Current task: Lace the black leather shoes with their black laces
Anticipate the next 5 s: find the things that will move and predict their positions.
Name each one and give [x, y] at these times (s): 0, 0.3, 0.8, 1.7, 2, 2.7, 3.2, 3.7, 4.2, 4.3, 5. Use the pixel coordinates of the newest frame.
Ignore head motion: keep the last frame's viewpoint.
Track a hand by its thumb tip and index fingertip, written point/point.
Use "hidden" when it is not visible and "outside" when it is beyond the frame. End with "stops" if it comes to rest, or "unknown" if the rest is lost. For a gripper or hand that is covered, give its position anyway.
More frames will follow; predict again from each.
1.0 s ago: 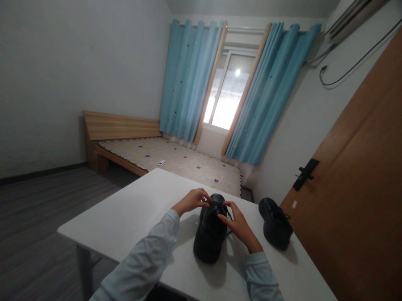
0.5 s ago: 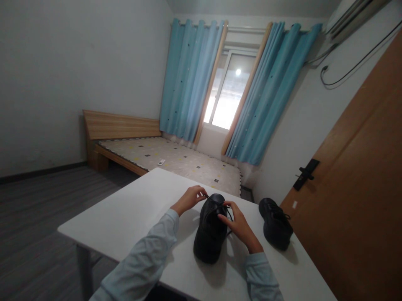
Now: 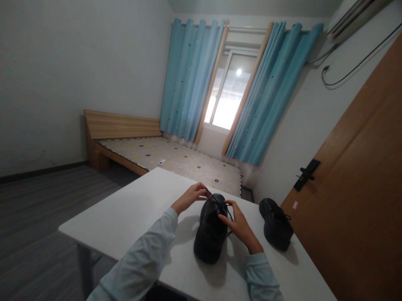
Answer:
black shoelace: [217, 204] [216, 203] [214, 203] [214, 207] [217, 208] [218, 208] [219, 208] [221, 208] [225, 207] [225, 207] [228, 209]
left hand: [208, 191]/[207, 192] [209, 190]/[208, 191] [209, 193]/[209, 193] [213, 197]/[213, 201] [213, 197]/[214, 199] [212, 205]/[218, 201] [213, 206]/[217, 201] [213, 205]/[217, 200] [213, 200]/[217, 200] [213, 198]/[216, 199] [214, 196]/[216, 200]
right hand: [221, 215]/[224, 202] [221, 215]/[225, 203] [221, 214]/[225, 202] [227, 208]/[226, 203] [229, 206]/[229, 208] [227, 206]/[227, 208] [228, 206]/[228, 208] [229, 204]/[229, 207] [229, 205]/[233, 201] [230, 204]/[233, 202] [230, 207]/[229, 208]

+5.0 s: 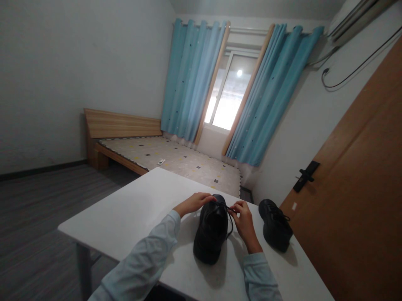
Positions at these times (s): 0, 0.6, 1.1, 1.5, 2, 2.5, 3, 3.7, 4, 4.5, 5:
right hand: [230, 209]/[229, 209] [238, 204]/[237, 204] [239, 203]/[238, 206] [237, 204]/[239, 208] [229, 210]/[230, 214] [238, 206]/[238, 207] [242, 205]/[243, 205] [233, 206]/[234, 207] [228, 209]/[230, 201] [222, 215]/[225, 200] [220, 217]/[223, 201]

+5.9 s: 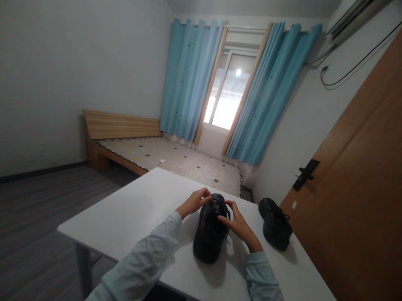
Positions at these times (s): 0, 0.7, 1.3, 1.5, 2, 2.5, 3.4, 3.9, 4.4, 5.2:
black shoelace: [221, 207] [220, 207] [222, 207] [222, 207] [222, 207] [221, 207] [217, 201] [216, 203] [216, 203] [212, 198]
left hand: [212, 198]/[211, 199] [214, 202]/[211, 197] [210, 199]/[210, 196] [210, 198]/[210, 195] [212, 199]/[209, 196] [212, 204]/[209, 203] [211, 190]/[207, 192] [209, 199]/[207, 199] [206, 204]/[205, 202] [203, 190]/[202, 192]

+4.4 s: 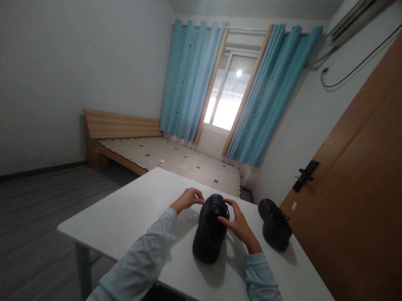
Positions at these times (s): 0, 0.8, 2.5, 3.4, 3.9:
left hand: [205, 204]/[204, 202] [203, 189]/[201, 192] [218, 219]/[220, 217] [219, 220]/[221, 216] [219, 212]/[217, 205]
right hand: [220, 217]/[224, 201] [220, 217]/[224, 201] [215, 216]/[221, 193] [220, 214]/[218, 209] [225, 206]/[223, 205]

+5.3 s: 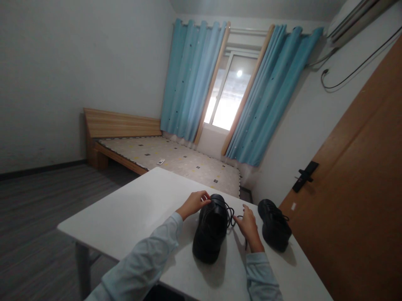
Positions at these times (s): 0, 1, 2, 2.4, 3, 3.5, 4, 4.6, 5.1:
black shoelace: [231, 217] [229, 212] [217, 199] [214, 201] [206, 202] [201, 197] [196, 190] [185, 188] [200, 198]
left hand: [211, 201]/[210, 200] [209, 201]/[209, 201] [208, 191]/[207, 194] [209, 196]/[209, 197] [201, 203]/[203, 202] [196, 191]/[195, 191] [188, 180]/[186, 181] [167, 177]/[164, 178] [207, 191]/[202, 191]
right hand: [236, 215]/[241, 204] [215, 216]/[212, 204] [215, 217]/[212, 205] unknown

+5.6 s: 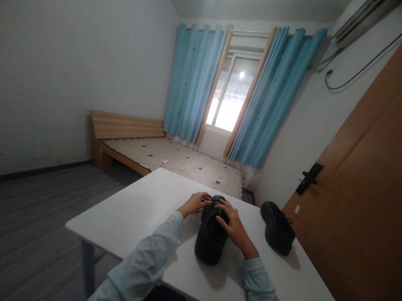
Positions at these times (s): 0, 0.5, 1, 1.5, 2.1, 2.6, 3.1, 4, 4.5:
black shoelace: [204, 205] [202, 208] [204, 203] [203, 195] [197, 190] [190, 188] [197, 191] [192, 218] [192, 218]
left hand: [211, 204]/[212, 199] [211, 205]/[211, 204] [207, 203]/[208, 202] [207, 191]/[206, 194] [196, 181]/[196, 184] [191, 176]/[189, 183] [201, 180]/[202, 182] [215, 202]/[214, 200] [216, 201]/[214, 200]

